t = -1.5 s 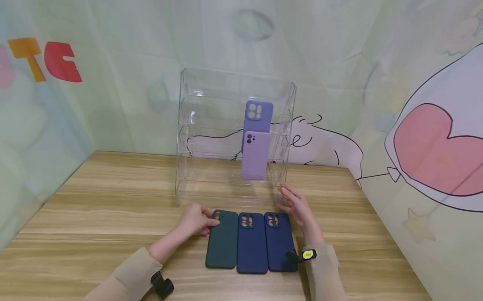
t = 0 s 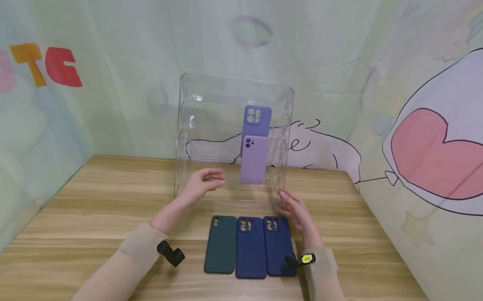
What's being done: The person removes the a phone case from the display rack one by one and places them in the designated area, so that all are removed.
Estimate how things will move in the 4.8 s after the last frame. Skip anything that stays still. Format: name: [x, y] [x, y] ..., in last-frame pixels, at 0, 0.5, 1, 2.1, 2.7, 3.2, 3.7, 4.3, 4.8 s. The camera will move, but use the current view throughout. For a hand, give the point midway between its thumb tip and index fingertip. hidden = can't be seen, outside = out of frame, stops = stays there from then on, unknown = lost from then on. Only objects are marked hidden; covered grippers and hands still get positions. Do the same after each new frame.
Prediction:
light pinkish lilac phone case: [254, 160] [254, 160] [254, 160] [254, 160] [255, 161] [254, 162] [253, 161] [246, 156] [236, 152]
left hand: [215, 175] [222, 159] [226, 152] [236, 145] [238, 145] [238, 147] [236, 148] [227, 143] [216, 139]

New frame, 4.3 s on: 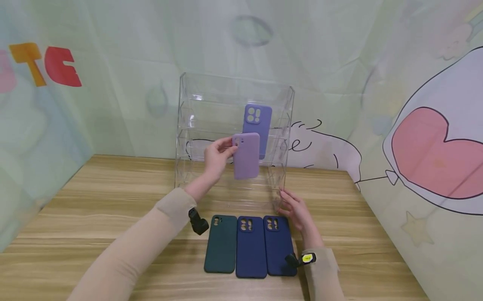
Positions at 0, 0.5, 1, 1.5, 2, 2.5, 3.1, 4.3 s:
light pinkish lilac phone case: [246, 156] [236, 152] [223, 157] [216, 176] [210, 193] [204, 209] [196, 231] [193, 242]
left hand: [227, 143] [216, 139] [202, 142] [196, 158] [193, 173] [188, 188] [184, 208] [180, 220]

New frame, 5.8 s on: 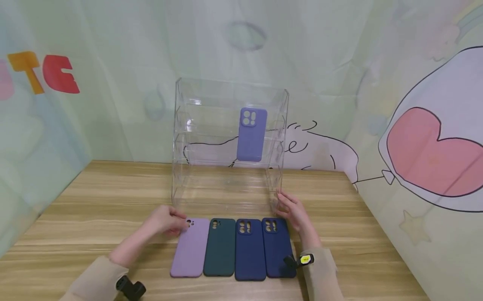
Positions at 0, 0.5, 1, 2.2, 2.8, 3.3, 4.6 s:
left hand: [179, 222] [190, 203] [206, 173] [226, 125] [231, 121] stops

